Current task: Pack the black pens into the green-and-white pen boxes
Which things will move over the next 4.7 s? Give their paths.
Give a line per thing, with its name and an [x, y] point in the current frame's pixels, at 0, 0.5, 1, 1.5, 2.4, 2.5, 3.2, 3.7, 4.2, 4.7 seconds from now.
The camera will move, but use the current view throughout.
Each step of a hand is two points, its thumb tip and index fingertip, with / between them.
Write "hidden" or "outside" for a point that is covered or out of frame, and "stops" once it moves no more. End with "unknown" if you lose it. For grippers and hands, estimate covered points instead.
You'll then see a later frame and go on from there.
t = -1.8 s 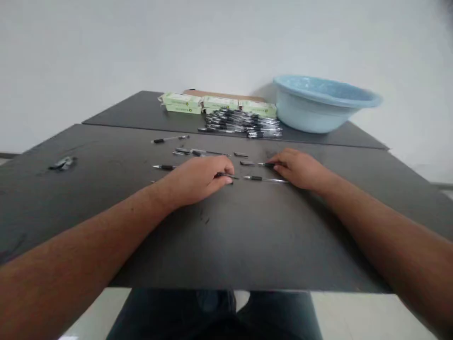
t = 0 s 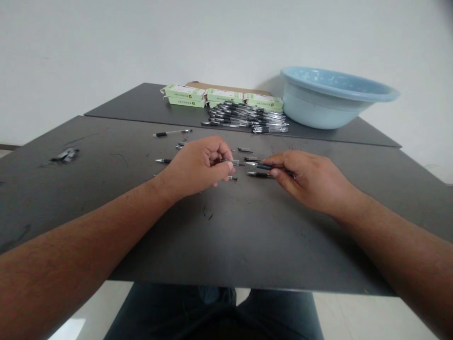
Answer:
black gel pen: [270, 168] [268, 176] [263, 174] stops
clear pen cap with black clip: [233, 162] [229, 168] [226, 173] stops
left hand: [232, 169]/[229, 163] [236, 162]/[229, 162] [239, 173]/[241, 175] stops
right hand: [274, 171]/[262, 165] [268, 177]/[257, 171] [269, 178]/[264, 175] [268, 178]/[262, 178] [265, 181]/[262, 178] [265, 179]/[260, 181] [263, 180]/[259, 176] [263, 181]/[258, 181] [263, 182]/[259, 178] [263, 182]/[258, 177]

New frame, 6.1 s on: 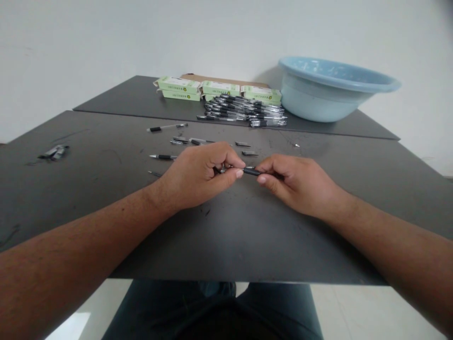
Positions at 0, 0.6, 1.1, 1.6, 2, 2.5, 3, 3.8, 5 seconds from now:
black gel pen: [260, 174] [259, 175] [260, 175] [261, 171] [267, 166] [265, 171] [265, 171] [261, 174] [236, 104]
clear pen cap with black clip: [219, 170] [219, 170] [219, 170] [220, 166] [225, 165] [232, 164] [237, 165] [241, 170] hidden
left hand: [235, 171]/[239, 170] [236, 171]/[239, 170] [236, 171]/[239, 171] [240, 174]/[237, 158] [222, 159]/[245, 154] [232, 169]/[253, 153] [238, 170]/[245, 154] [240, 174]/[237, 176] [229, 163]/[232, 162]
right hand: [258, 179]/[255, 177] [259, 178]/[253, 179] [259, 178]/[253, 179] [260, 176]/[255, 178] [267, 170]/[258, 169] [265, 174]/[255, 172] [265, 175]/[256, 171] [260, 178]/[253, 176] [236, 108]/[233, 106]

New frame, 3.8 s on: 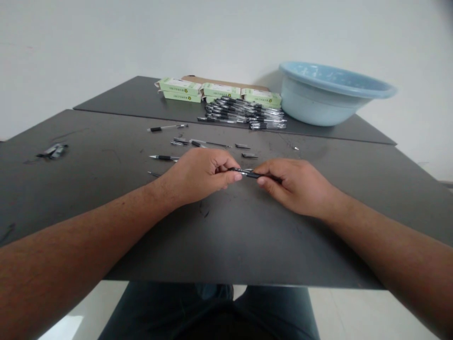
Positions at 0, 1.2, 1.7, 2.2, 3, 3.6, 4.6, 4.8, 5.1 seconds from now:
black gel pen: [260, 176] [236, 107] hidden hidden hidden hidden hidden hidden hidden
black gel pen: [261, 172] [261, 172] [261, 172] [268, 161] [277, 160] [277, 160] [264, 175] stops
clear pen cap with black clip: hidden hidden hidden hidden [181, 141] [180, 143] [214, 161] [222, 166] [236, 173]
left hand: [240, 176]/[237, 178] [228, 165]/[232, 163] [222, 154]/[227, 153] [210, 142]/[215, 140] [169, 129]/[182, 129] [170, 146]/[181, 144] [222, 146]/[205, 163] [225, 153]/[231, 159] [240, 178]/[239, 174]
right hand: [260, 180]/[252, 178] [236, 110]/[233, 108] [268, 164]/[263, 163] [274, 162]/[271, 162] [278, 162]/[270, 156] [277, 164]/[269, 158] [265, 175]/[255, 171] stops

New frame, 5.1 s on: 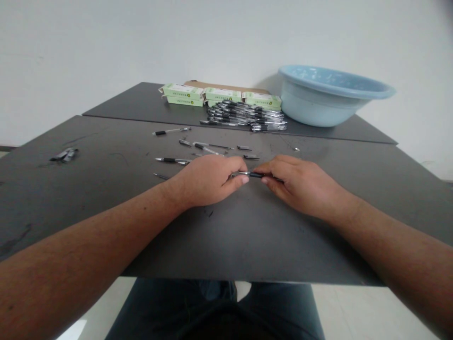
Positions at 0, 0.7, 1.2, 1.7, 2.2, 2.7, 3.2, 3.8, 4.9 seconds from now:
clear pen cap with black clip: [239, 174] [229, 172] stops
right hand: [266, 178]/[254, 173] [263, 178]/[259, 179] [264, 180]/[260, 175] [264, 180]/[259, 178] [263, 179]/[260, 181] [263, 179]/[258, 182] [262, 182]/[258, 179] [263, 180]/[258, 182] [260, 183]/[255, 180]

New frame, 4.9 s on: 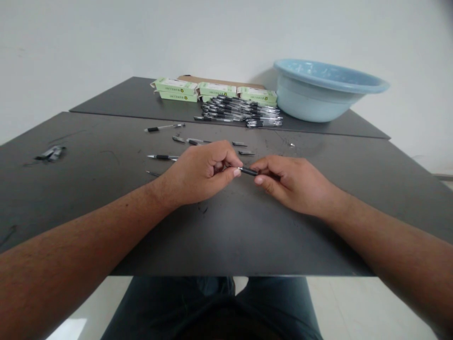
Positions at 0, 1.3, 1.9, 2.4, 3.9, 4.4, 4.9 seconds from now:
black gel pen: [258, 174] [270, 164] [262, 171] [256, 178] [262, 106] hidden hidden
clear pen barrel with black grip: [197, 143] [197, 143] [197, 143] [197, 143] hidden hidden [207, 149]
clear pen cap with black clip: [221, 167] [227, 158] [238, 171] [237, 179] hidden hidden hidden
left hand: [235, 171]/[236, 169] [230, 164]/[243, 139] [232, 178]/[248, 155] [247, 186]/[260, 151] [221, 154]/[223, 140] [191, 128]/[199, 124] [172, 117]/[180, 111]
right hand: [255, 179]/[249, 176] [267, 168]/[258, 164] [265, 176]/[253, 169] [259, 182]/[248, 178] [265, 108]/[262, 108] [255, 135]/[246, 132] [214, 146]/[212, 142]

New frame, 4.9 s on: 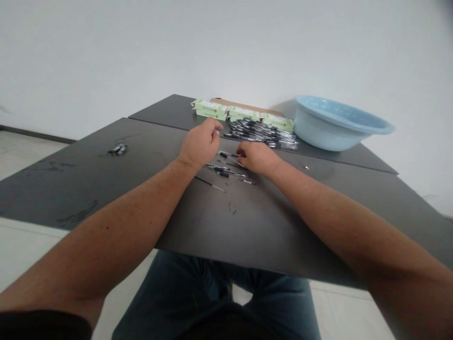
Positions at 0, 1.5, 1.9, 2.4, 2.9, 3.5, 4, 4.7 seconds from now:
clear pen barrel with black grip: [239, 161] [292, 180] [290, 185] [285, 189] stops
thin black ink refill: hidden [239, 154] [250, 147] [253, 150] [253, 154] [254, 155] [257, 160] [270, 179]
left hand: [215, 133]/[221, 129] [232, 155]/[232, 156] [251, 160]/[252, 151] [266, 160]/[258, 160] [264, 158]/[256, 158] [265, 158]/[257, 158] [267, 162]/[260, 161] [267, 175]/[263, 172]
right hand: [239, 159]/[238, 155] [295, 186]/[288, 184] [287, 187]/[288, 191] [283, 192]/[281, 196] stops

